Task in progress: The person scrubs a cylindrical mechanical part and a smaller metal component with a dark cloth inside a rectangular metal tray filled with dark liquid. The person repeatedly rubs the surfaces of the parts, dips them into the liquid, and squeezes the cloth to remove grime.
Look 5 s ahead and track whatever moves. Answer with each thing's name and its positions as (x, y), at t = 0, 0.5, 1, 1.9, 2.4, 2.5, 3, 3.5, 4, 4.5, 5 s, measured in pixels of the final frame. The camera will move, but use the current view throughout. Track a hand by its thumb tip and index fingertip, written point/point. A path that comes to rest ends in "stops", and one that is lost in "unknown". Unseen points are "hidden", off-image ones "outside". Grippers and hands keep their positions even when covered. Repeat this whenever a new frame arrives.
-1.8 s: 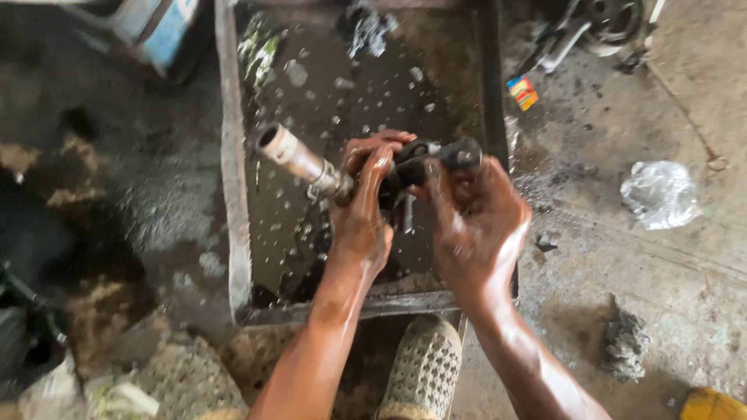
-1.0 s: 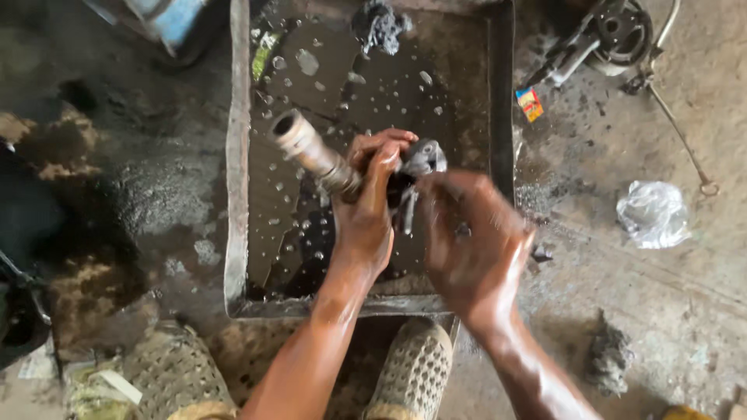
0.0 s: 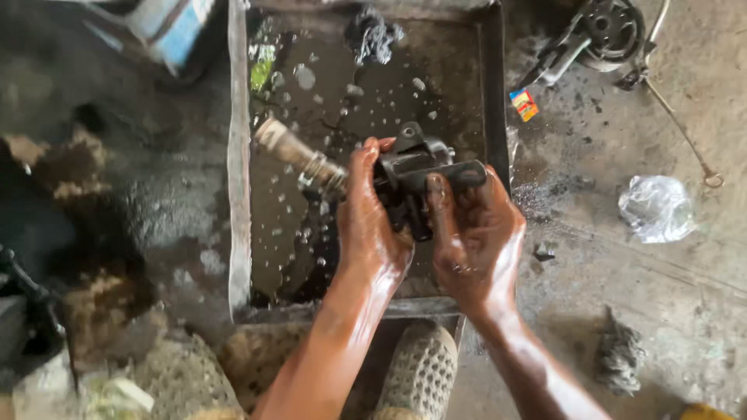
black engine housing with metal pipe: (373, 177) (366, 179) (366, 188) (367, 162) (365, 161) (359, 165) (355, 160) (375, 174) (380, 165) (385, 168) (380, 175)
flat metal scraper blade: (446, 176) (458, 169) (454, 169) (466, 182) (444, 195) (453, 188) (452, 191) (457, 172) (421, 197) (457, 159) (420, 170)
left hand: (365, 145)/(391, 144) (361, 135)/(366, 137) (361, 148)/(370, 156) (368, 144)/(385, 128) (329, 158)/(380, 131) (317, 166)/(370, 135) (298, 158)/(373, 133) (420, 195)/(410, 132) (281, 178)/(387, 130) (310, 156)/(400, 152) (299, 158)/(373, 157)
right hand: (437, 182)/(438, 183) (461, 173)/(458, 173) (452, 173)/(455, 180) (455, 187)/(452, 189) (439, 198)/(432, 203) (448, 194)/(442, 199) (442, 190)/(445, 195) (451, 177)/(444, 183) (413, 208)/(407, 206) (471, 162)/(477, 150) (431, 180)/(427, 166)

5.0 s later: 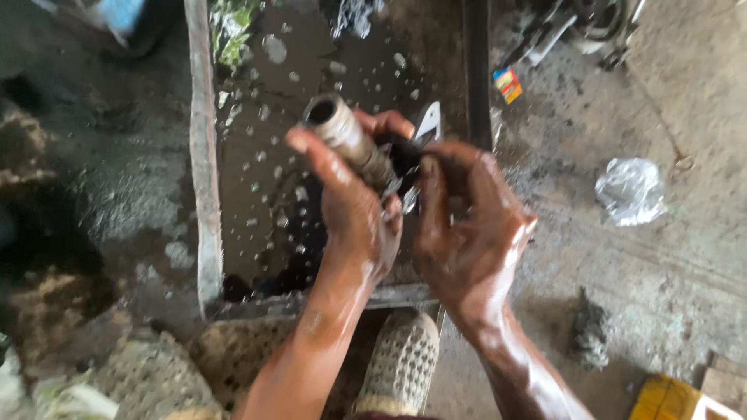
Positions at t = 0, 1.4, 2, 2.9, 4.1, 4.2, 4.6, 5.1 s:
black engine housing with metal pipe: (376, 157) (385, 156) (399, 162) (405, 158) (398, 161) (399, 158) (403, 136) (401, 145)
flat metal scraper blade: (420, 152) (433, 160) (445, 172) (449, 165) (443, 180) (435, 190) (463, 173) (447, 170)
left hand: (288, 137)/(368, 137) (323, 143)/(379, 122) (336, 151)/(395, 132) (351, 151)/(397, 128) (333, 163)/(379, 138) (335, 147)/(378, 130) (344, 117)/(374, 124) (342, 118)/(396, 116)
right hand: (432, 163)/(428, 148) (446, 173)/(453, 157) (456, 176)/(460, 164) (462, 169)/(463, 154) (456, 192)/(458, 179) (450, 199)/(447, 188) (473, 177)/(474, 164) (453, 172)/(457, 162)

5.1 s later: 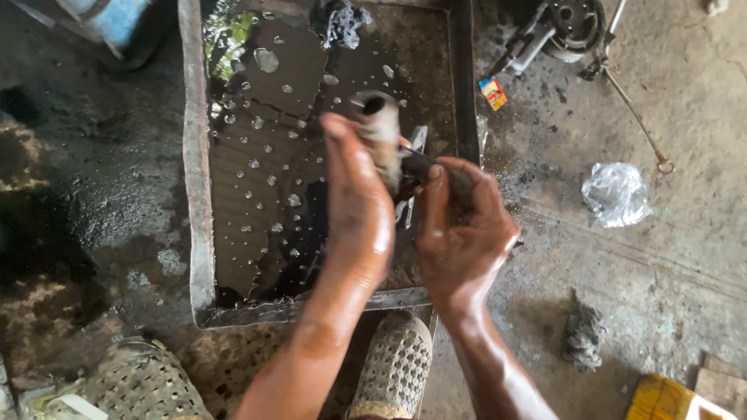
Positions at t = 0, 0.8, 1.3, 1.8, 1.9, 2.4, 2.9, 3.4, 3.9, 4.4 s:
black engine housing with metal pipe: (388, 149) (407, 174) (388, 147) (395, 157) (392, 165) (394, 175) (393, 180) (410, 172) (421, 176) (422, 184)
flat metal scraper blade: (434, 173) (438, 130) (495, 206) (467, 187) (450, 200) (477, 170) (467, 173) (474, 191) (472, 185) (468, 188)
left hand: (330, 124)/(383, 122) (444, 230)/(440, 149) (415, 194)/(419, 143) (418, 212)/(419, 154) (411, 203)/(411, 147) (430, 187)/(424, 147) (425, 211)/(422, 164) (425, 202)/(403, 145) (435, 191)/(403, 148) (420, 205)/(392, 152)
right hand: (439, 174)/(444, 165) (466, 138)/(452, 140) (481, 212)/(486, 200) (453, 180)/(450, 165) (437, 196)/(434, 183) (473, 173)/(463, 174) (462, 177)/(451, 187) (472, 195)/(462, 195) (457, 188)/(445, 193) (455, 193)/(440, 198)

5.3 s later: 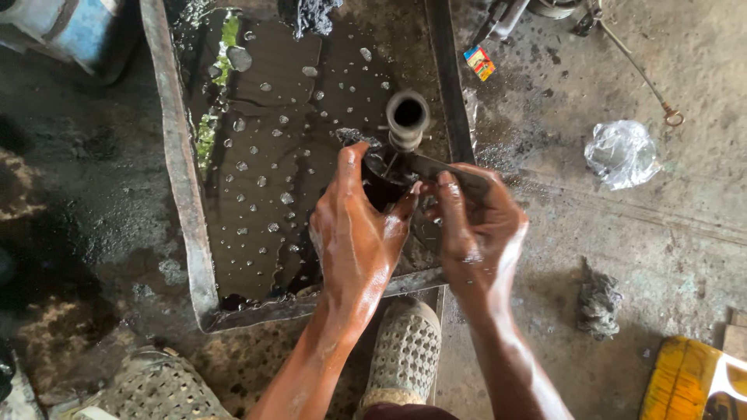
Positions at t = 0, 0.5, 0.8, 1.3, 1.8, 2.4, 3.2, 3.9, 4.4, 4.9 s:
black engine housing with metal pipe: (397, 149) (392, 146) (382, 168) (383, 168) (382, 157) (357, 143) (367, 167) (381, 176) (376, 176) (371, 167)
flat metal scraper blade: (448, 175) (433, 174) (420, 184) (434, 188) (424, 175) (437, 172) (431, 190) (429, 212) (454, 192) (443, 199)
left hand: (417, 186)/(369, 144) (412, 184)/(370, 146) (407, 193)/(368, 159) (412, 183)/(365, 154) (408, 183)/(362, 151) (406, 183)/(361, 137) (416, 204)/(377, 152) (424, 194)/(378, 149) (425, 193)/(387, 148) (420, 200)/(381, 145)
right hand: (448, 180)/(440, 179) (436, 179)/(433, 171) (430, 188)/(421, 187) (444, 208)/(444, 197) (435, 182)/(433, 177) (458, 187)/(452, 179) (441, 197)/(435, 205) (434, 220)/(429, 225) (457, 203)/(455, 172) (457, 214)/(450, 183)

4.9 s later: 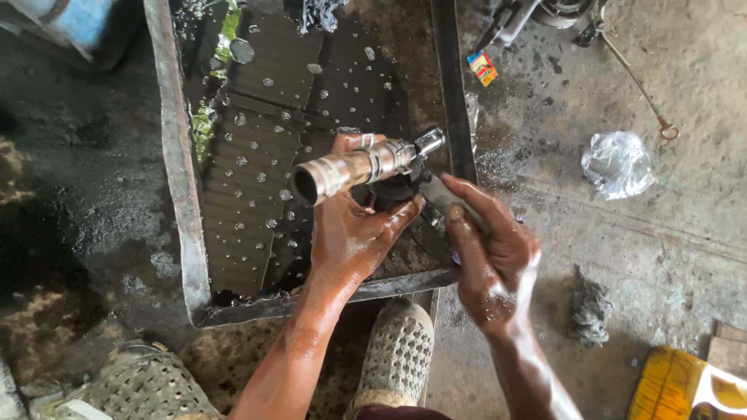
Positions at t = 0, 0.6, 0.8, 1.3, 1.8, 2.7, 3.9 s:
black engine housing with metal pipe: (376, 166) (367, 146) (370, 143) (382, 145) (419, 153) (420, 162) (403, 159)
flat metal scraper blade: (447, 199) (444, 189) (457, 175) (443, 195) (457, 196) (436, 206) (427, 192)
left hand: (424, 200)/(387, 143) (415, 206)/(394, 161) (415, 207)/(401, 171) (421, 223)/(412, 170) (436, 204)/(388, 140) (398, 194)/(348, 104) (387, 204)/(305, 105)
right hand: (460, 215)/(455, 184) (458, 204)/(449, 174) (466, 190)/(461, 156) (455, 199)/(445, 175) (461, 210)/(458, 180) (442, 220)/(440, 197) (441, 210)/(438, 187)

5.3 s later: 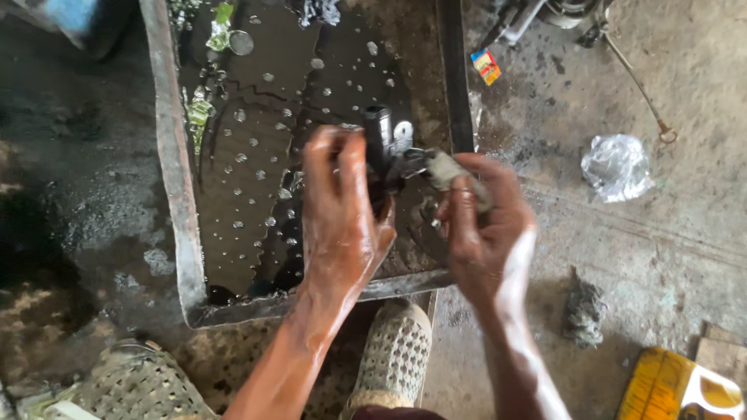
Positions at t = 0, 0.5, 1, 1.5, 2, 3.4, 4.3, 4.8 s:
black engine housing with metal pipe: (394, 161) (398, 170) (314, 181) (324, 179) (314, 168) (309, 191) (318, 173) (329, 201)
flat metal scraper blade: (455, 177) (464, 126) (401, 138) stops
dark wet cloth: hidden hidden (359, 141) (356, 148) (347, 153) (334, 197) (361, 173) (320, 154)
left hand: (389, 196)/(360, 132) (373, 214)/(351, 142) (288, 207)/(282, 145) (305, 198)/(294, 144) (317, 194)/(299, 145) (270, 141)/(296, 144) (277, 121)/(313, 127) (298, 136)/(332, 142)
right hand: (460, 184)/(457, 166) (475, 147)/(466, 137) (368, 180)/(357, 146) (349, 170)/(359, 125) (346, 158)/(366, 142) (333, 201)/(338, 174) (367, 195)/(372, 162) (332, 170)/(330, 146)

